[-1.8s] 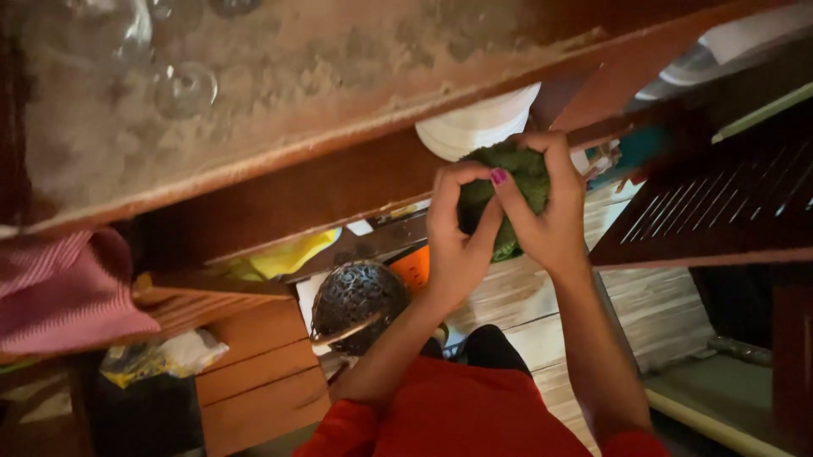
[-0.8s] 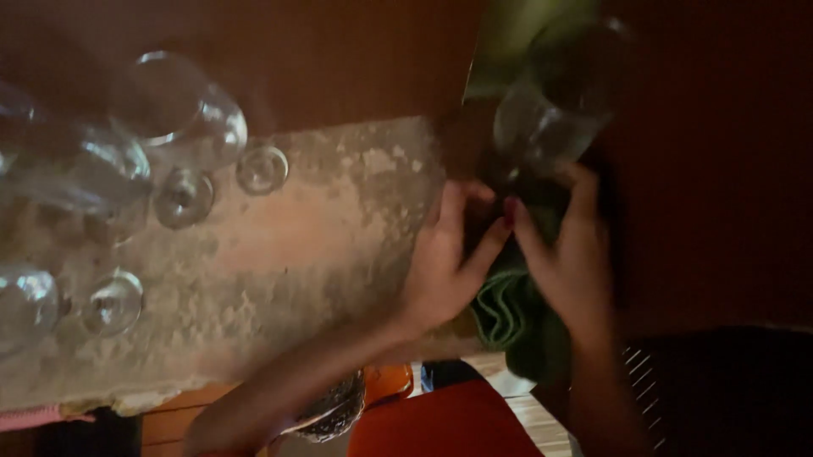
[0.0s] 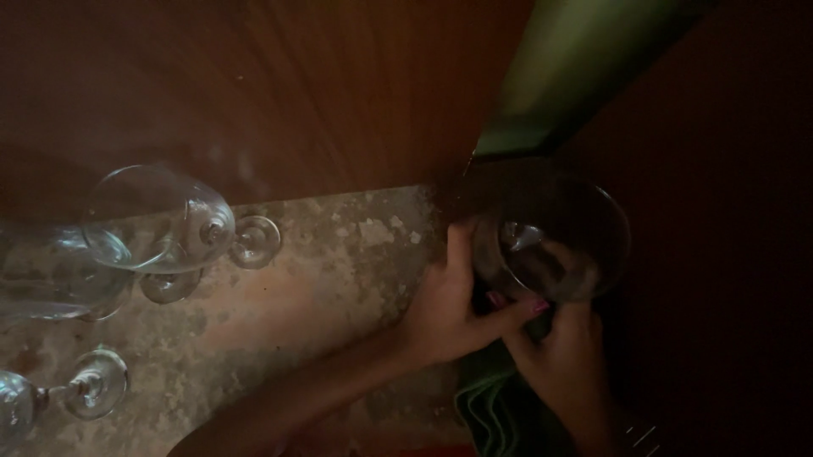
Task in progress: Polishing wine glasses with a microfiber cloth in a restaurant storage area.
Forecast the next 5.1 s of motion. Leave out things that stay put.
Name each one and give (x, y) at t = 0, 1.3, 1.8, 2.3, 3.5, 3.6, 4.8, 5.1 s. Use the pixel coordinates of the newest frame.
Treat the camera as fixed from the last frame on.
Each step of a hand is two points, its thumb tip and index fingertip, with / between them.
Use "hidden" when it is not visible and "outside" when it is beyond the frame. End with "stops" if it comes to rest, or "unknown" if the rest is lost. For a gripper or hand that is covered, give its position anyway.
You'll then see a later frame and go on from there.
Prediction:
green microfiber cloth: (502, 387) outside outside outside outside outside outside outside
tall short-stemmed tulip glass: (544, 244) outside outside outside outside outside outside outside
left hand: (534, 304)/(490, 216) outside outside outside outside outside outside outside
right hand: (501, 301)/(543, 244) outside/(409, 452) outside outside outside outside outside outside

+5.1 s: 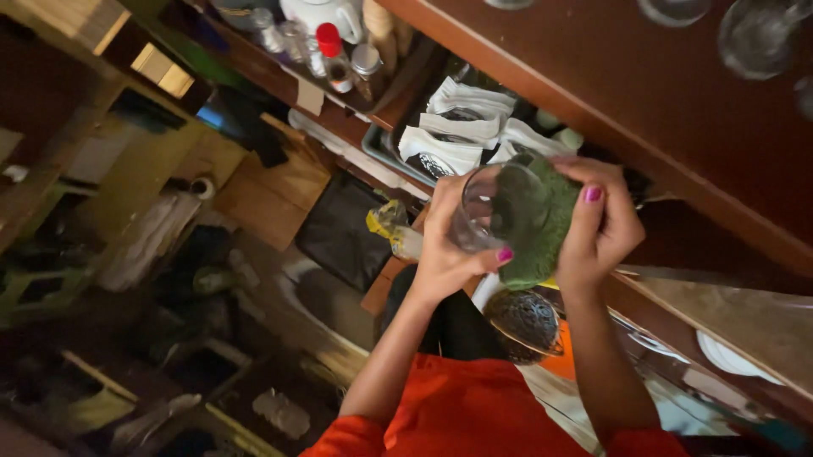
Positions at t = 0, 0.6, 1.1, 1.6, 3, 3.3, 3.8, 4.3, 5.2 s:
green microfiber cloth: (536, 222) (486, 199) (375, 155) (380, 111) (460, 166) (459, 154) (463, 169) (389, 155) (384, 157)
tall short-stemmed tulip glass: (498, 211) (443, 166) (349, 78) (353, 67) (337, 133) (333, 143) (325, 150) (317, 139) (320, 143)
left hand: (513, 256)/(487, 177) (448, 216)/(455, 137) (338, 119)/(342, 28) (377, 138)/(335, 49) (354, 175)/(363, 92) (358, 187)/(365, 99) (365, 182)/(369, 97) (347, 185)/(366, 91) (344, 173)/(372, 99)
right hand: (592, 183)/(567, 170) (539, 147)/(521, 145) (410, 129)/(418, 108) (348, 146)/(413, 78) (381, 172)/(391, 133) (361, 165)/(361, 142) (353, 167)/(359, 149) (374, 212)/(378, 121) (391, 201)/(381, 165)

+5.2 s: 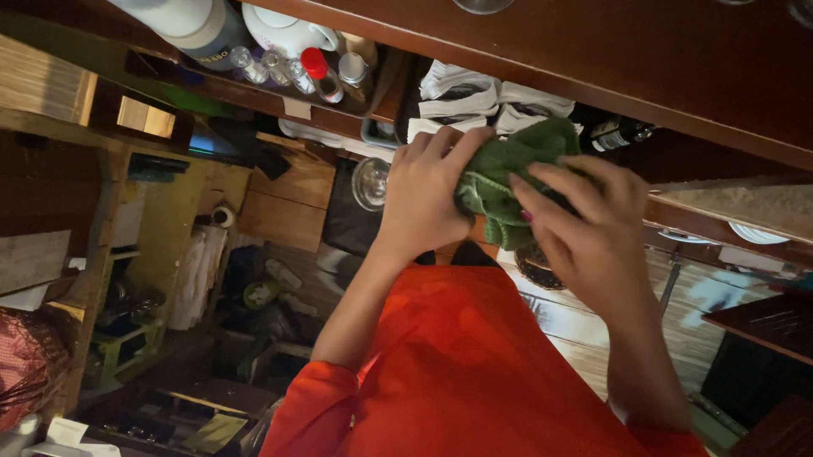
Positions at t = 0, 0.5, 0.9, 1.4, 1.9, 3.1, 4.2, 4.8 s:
green microfiber cloth: (514, 178) (508, 181) (513, 170) (512, 181) (493, 187) (520, 157) (530, 168) (563, 203)
tall short-stemmed tulip glass: (445, 184) (453, 193) (455, 188) (460, 186) (470, 190) (476, 172) (471, 176) (493, 134)
left hand: (471, 202)/(490, 129) (490, 198)/(491, 135) (482, 207)/(493, 134) (479, 221)/(487, 139) (488, 209)/(506, 142) (503, 193)/(496, 127) (492, 219)/(500, 135) (537, 170)/(484, 90)
right hand: (532, 214)/(518, 187) (507, 224)/(479, 176) (519, 192)/(510, 153) (518, 216)/(506, 170) (489, 202)/(498, 160) (530, 150)/(537, 129) (525, 200)/(549, 130) (501, 213)/(508, 178)

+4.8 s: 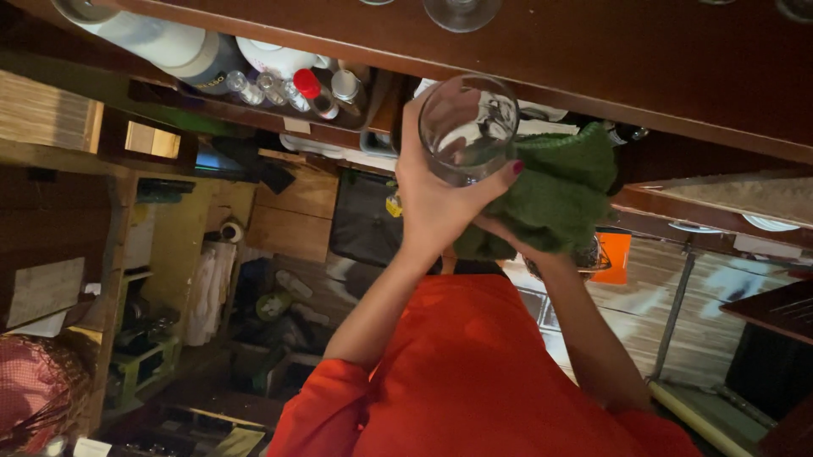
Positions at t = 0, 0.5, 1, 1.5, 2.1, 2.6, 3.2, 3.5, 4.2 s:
green microfiber cloth: (553, 193) (583, 189) (574, 190) (542, 235) (553, 243) (533, 229) (538, 217) (526, 202) (529, 211)
tall short-stemmed tulip glass: (466, 133) (511, 113) (554, 88) (617, 102) (650, 89) (646, 80) (623, 13) (620, 20) outside
left hand: (513, 166)/(452, 89) (533, 180)/(490, 132) (545, 169)/(510, 100) (569, 181)/(531, 93) (593, 183)/(565, 82) (589, 166)/(561, 70) (511, 154)/(518, 127) (507, 154)/(523, 122) (510, 169)/(527, 108)
right hand: (490, 208)/(496, 173) (506, 199)/(536, 150) (570, 220)/(621, 110) (535, 236)/(541, 207) (559, 254)/(565, 183) (528, 244)/(550, 180) (560, 244)/(550, 157) (528, 220)/(535, 125) (527, 231)/(541, 108)

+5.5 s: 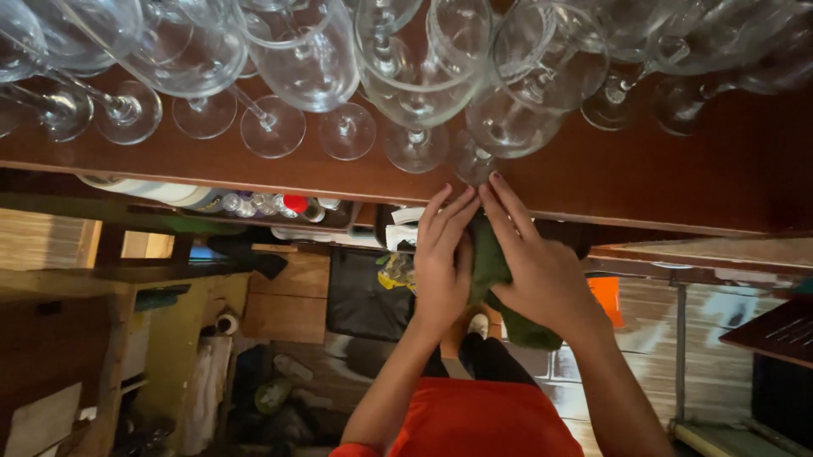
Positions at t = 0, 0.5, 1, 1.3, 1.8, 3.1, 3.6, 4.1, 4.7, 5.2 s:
green microfiber cloth: (495, 273) (541, 269) (586, 270) (584, 264) (556, 285) (784, 338) outside outside outside outside
left hand: (465, 236)/(477, 195) (517, 246)/(513, 218) (551, 273)/(530, 243) (558, 266)/(538, 241) (541, 280)/(538, 266) (771, 348)/(759, 321) outside outside outside outside
right hand: (501, 285)/(487, 184) (548, 288)/(550, 212) (608, 296)/(636, 233) (605, 284)/(631, 230) (558, 320)/(581, 265) (807, 347)/outside outside outside outside outside

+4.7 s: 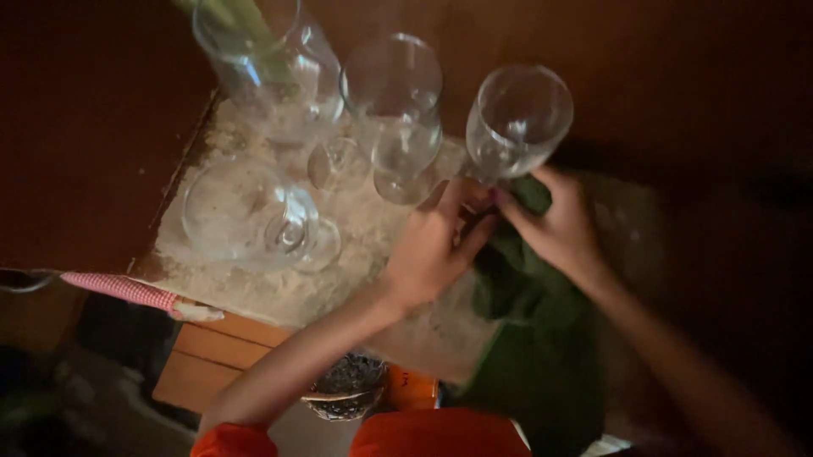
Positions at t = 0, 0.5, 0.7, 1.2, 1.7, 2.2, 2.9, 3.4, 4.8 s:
green microfiber cloth: (533, 317) (537, 290) (538, 284) (545, 303) (506, 350) (377, 454) (365, 418) (295, 424) (199, 398)
round-bowled wine glass: (516, 127) (542, 160) (546, 159) (546, 178) (498, 222) (333, 364) (285, 420) (234, 415) (166, 406)
left hand: (489, 221)/(482, 193) (501, 212)/(491, 170) (502, 207)/(500, 175) (502, 220)/(497, 177) (487, 276)/(469, 220) (352, 420)/(332, 363) outside/(304, 415) (221, 441)/(255, 423) (117, 397)/(181, 388)
right hand: (499, 195)/(502, 169) (516, 202)/(531, 165) (514, 201)/(527, 164) (516, 211)/(525, 182) (473, 252)/(486, 221) (375, 397)/(372, 366) (347, 445)/(391, 404) (295, 438)/(329, 403) (187, 426)/(224, 372)

